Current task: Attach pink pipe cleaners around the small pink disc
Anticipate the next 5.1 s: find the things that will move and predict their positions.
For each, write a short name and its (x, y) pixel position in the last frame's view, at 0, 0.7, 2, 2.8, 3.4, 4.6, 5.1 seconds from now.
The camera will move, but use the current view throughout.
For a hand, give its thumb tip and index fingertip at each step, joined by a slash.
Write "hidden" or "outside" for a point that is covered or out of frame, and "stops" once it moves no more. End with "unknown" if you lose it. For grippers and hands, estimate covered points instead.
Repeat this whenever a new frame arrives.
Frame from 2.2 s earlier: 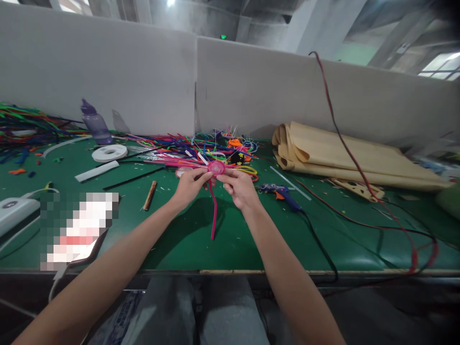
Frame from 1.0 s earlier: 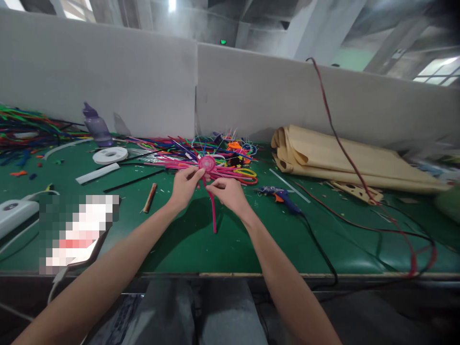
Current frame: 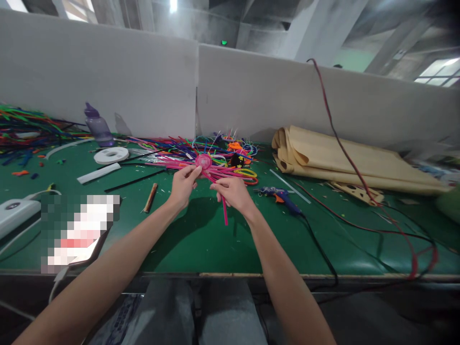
pink woven disc with pipe cleaner tail: (203, 162) (217, 173) (218, 179) (217, 179) (222, 177) (218, 174) (218, 173)
left hand: (203, 166)/(203, 171) (212, 180)/(214, 182) (213, 185)/(214, 187) (213, 186)/(215, 187) (216, 184)/(214, 188) (215, 177)/(217, 184) (215, 178)/(217, 184)
right hand: (211, 185)/(213, 196) (226, 171)/(222, 173) (222, 174)/(222, 179) (218, 179)/(218, 182) (229, 167)/(227, 163) (222, 176)/(223, 181) (222, 180)/(223, 177)

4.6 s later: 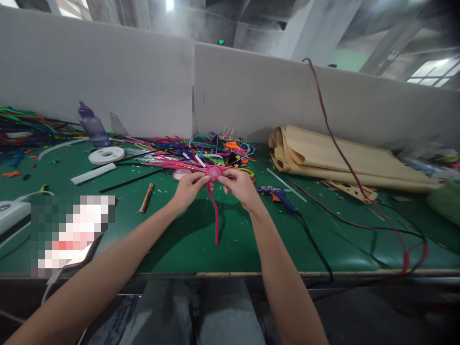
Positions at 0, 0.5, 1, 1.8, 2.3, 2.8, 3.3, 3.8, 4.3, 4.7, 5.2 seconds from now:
pink woven disc with pipe cleaner tail: (214, 173) (214, 173) (214, 172) (216, 173) (214, 173) (206, 168) (203, 165) (204, 167) (207, 168) stops
left hand: (211, 176)/(213, 183) (211, 177)/(213, 184) (211, 177)/(213, 182) (212, 177)/(215, 182) (212, 177)/(214, 183) (204, 172)/(206, 179) (202, 171)/(203, 176) (202, 171)/(203, 177) (207, 175)/(207, 179) stops
right hand: (218, 176)/(219, 180) (218, 179)/(219, 176) (217, 180)/(218, 174) (217, 180)/(217, 174) (219, 180)/(217, 174) (220, 171)/(219, 172) (206, 186)/(208, 190) (212, 182)/(214, 187) (219, 177)/(219, 180) (219, 177)/(218, 180) (216, 172)/(214, 172)

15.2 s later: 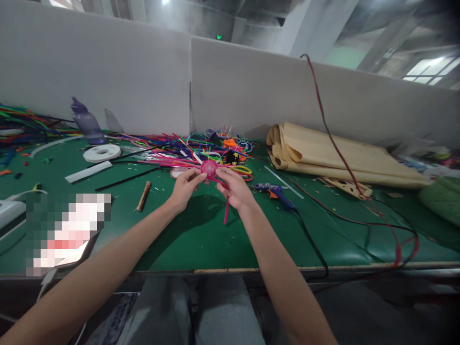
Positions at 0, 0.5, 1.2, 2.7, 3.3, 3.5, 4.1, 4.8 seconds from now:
pink woven disc with pipe cleaner tail: (209, 168) (204, 166) (212, 168) (211, 168) (198, 162) (187, 156) (172, 153) (189, 154)
left hand: (207, 174)/(206, 179) (204, 171)/(202, 176) (212, 178)/(210, 178) (207, 174)/(208, 179) (197, 168)/(196, 173) (187, 163)/(185, 167) (173, 160)/(171, 163) (185, 160)/(183, 164)
right hand: (215, 170)/(217, 170) (210, 174)/(212, 168) (210, 173)/(211, 176) (210, 173)/(210, 176) (211, 173)/(214, 174) (211, 175)/(211, 178) (202, 193)/(191, 192) (209, 174)/(208, 171)

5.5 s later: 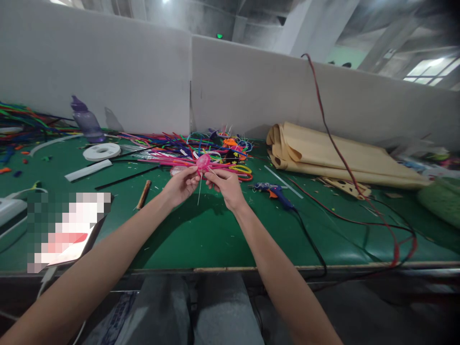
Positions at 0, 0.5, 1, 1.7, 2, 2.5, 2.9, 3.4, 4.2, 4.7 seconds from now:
pink woven disc with pipe cleaner tail: (203, 163) (208, 166) (197, 158) (209, 167) (208, 168) (194, 162) (189, 159) (189, 158) (205, 167) (208, 169)
left hand: (197, 168)/(195, 171) (200, 172)/(200, 174) (194, 164)/(195, 167) (205, 173)/(207, 176) (205, 173)/(207, 176) (192, 167)/(192, 169) (187, 164)/(187, 165) (188, 162)/(187, 166) (202, 171)/(201, 175) (204, 172)/(204, 177)
right hand: (205, 172)/(205, 178) (206, 173)/(207, 170) (229, 165)/(225, 163) (211, 174)/(208, 175) (211, 173)/(209, 176) (224, 163)/(224, 165) (230, 158)/(231, 160) (222, 165)/(223, 165) (222, 162)/(214, 165) (223, 161)/(221, 157)

